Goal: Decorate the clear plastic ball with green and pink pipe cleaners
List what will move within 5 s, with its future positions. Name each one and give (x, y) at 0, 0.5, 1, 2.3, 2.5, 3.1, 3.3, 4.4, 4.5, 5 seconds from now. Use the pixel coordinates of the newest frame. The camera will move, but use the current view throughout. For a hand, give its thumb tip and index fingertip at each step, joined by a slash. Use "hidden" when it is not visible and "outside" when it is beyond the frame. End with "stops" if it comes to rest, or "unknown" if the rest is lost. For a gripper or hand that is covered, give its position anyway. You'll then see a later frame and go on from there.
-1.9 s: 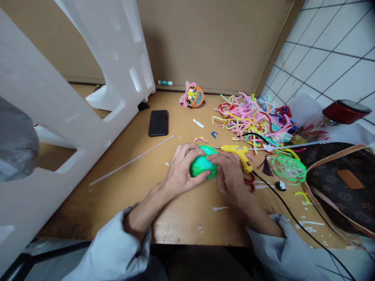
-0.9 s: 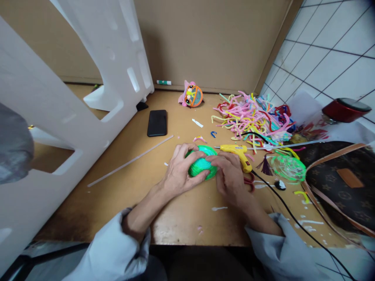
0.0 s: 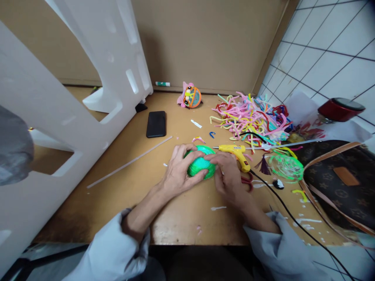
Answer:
left hand: (205, 170)/(205, 156) (205, 169)/(205, 157) (205, 170)/(205, 157) (205, 170)/(204, 159) (206, 171)/(205, 159) (202, 161)/(203, 162) stops
right hand: (217, 169)/(206, 163) (218, 166)/(212, 160) (215, 164)/(217, 156) (206, 168)/(206, 143) (212, 165)/(214, 141) (205, 160)/(207, 148) (205, 160)/(205, 150) (205, 160)/(201, 155) (206, 160)/(200, 155) (208, 160)/(202, 152)

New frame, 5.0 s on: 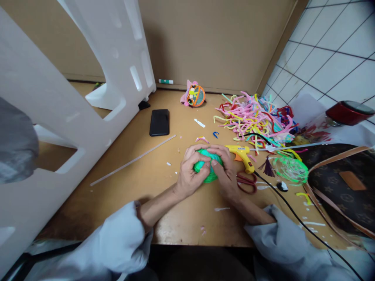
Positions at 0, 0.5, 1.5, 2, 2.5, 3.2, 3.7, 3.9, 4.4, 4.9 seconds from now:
left hand: (208, 163)/(209, 163) (208, 162)/(208, 163) (208, 167)/(209, 160) (212, 181)/(213, 158) (212, 178)/(209, 156) (213, 179)/(209, 154) (212, 179)/(211, 155) (214, 179)/(212, 153) (212, 179)/(213, 151) (213, 180)/(213, 148)
right hand: (214, 160)/(207, 153) (211, 163)/(202, 156) (213, 167)/(209, 157) (212, 169)/(209, 155) (211, 169)/(207, 161) (222, 161)/(215, 153) (214, 164)/(209, 160) stops

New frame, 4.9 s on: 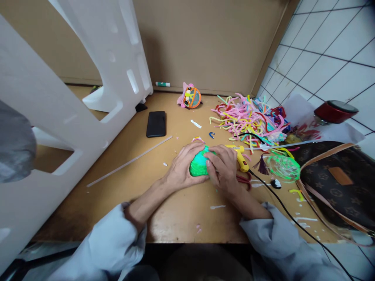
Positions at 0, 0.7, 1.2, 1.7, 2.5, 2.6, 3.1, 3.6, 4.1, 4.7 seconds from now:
left hand: (209, 178)/(208, 147) (208, 179)/(208, 148) (207, 177)/(208, 148) (209, 176)/(208, 146) (205, 171)/(208, 149) (204, 170)/(208, 150) (202, 167)/(206, 149) (202, 167)/(205, 148) (202, 166)/(204, 150) (202, 166)/(204, 155)
right hand: (208, 162)/(202, 157) (202, 167)/(201, 157) (202, 167)/(202, 157) (206, 166)/(202, 156) (207, 161)/(205, 159) (207, 163)/(203, 160) (206, 164)/(202, 159) (207, 164)/(204, 159) (208, 163)/(203, 158) (209, 162)/(209, 153)

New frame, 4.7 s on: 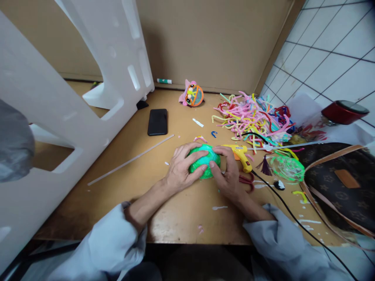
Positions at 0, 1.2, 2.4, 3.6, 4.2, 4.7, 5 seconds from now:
left hand: (204, 166)/(207, 155) (204, 166)/(207, 153) (204, 167)/(209, 153) (209, 174)/(210, 151) stops
right hand: (211, 162)/(212, 153) (212, 165)/(207, 159) (211, 164)/(206, 157) (211, 164)/(207, 159) (212, 163)/(207, 155) stops

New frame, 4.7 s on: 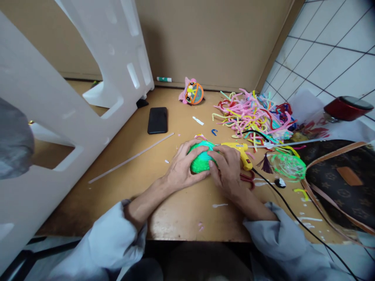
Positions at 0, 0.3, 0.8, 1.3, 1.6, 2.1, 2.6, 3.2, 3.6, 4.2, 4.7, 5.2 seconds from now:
left hand: (209, 172)/(209, 149) (210, 173)/(210, 149) (210, 173)/(209, 146) (210, 173)/(208, 148) (209, 173)/(209, 150) (210, 172)/(209, 149) (210, 174)/(210, 152) (210, 176)/(212, 157) (210, 176)/(212, 156) (208, 176)/(211, 156) (206, 179)/(213, 161) (205, 180)/(211, 162)
right hand: (211, 161)/(206, 154) (214, 161)/(208, 154) (214, 160)/(211, 152) (214, 160)/(207, 151) (213, 160)/(207, 152) (213, 160)/(207, 151) (216, 159)/(213, 146) (213, 158)/(207, 141) (216, 160)/(211, 138) (216, 158)/(215, 134) (231, 150)/(220, 128) (233, 150)/(212, 135)

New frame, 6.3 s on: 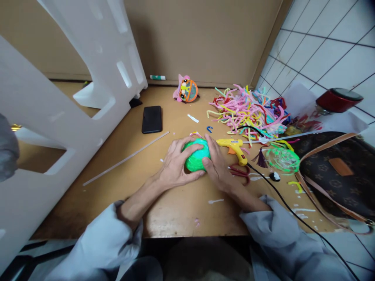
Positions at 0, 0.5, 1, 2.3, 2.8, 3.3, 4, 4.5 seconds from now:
left hand: (204, 171)/(204, 147) (202, 172)/(197, 142) (203, 168)/(196, 143) (202, 168)/(201, 145) (203, 168)/(199, 146) (203, 168)/(200, 146) (204, 169)/(200, 146) (205, 169)/(196, 140)
right hand: (202, 158)/(204, 132) (210, 158)/(215, 131) (203, 158)/(210, 131) (202, 158)/(200, 135) (201, 159)/(198, 135) (201, 158)/(198, 136) (205, 159)/(202, 137) (205, 158)/(203, 138)

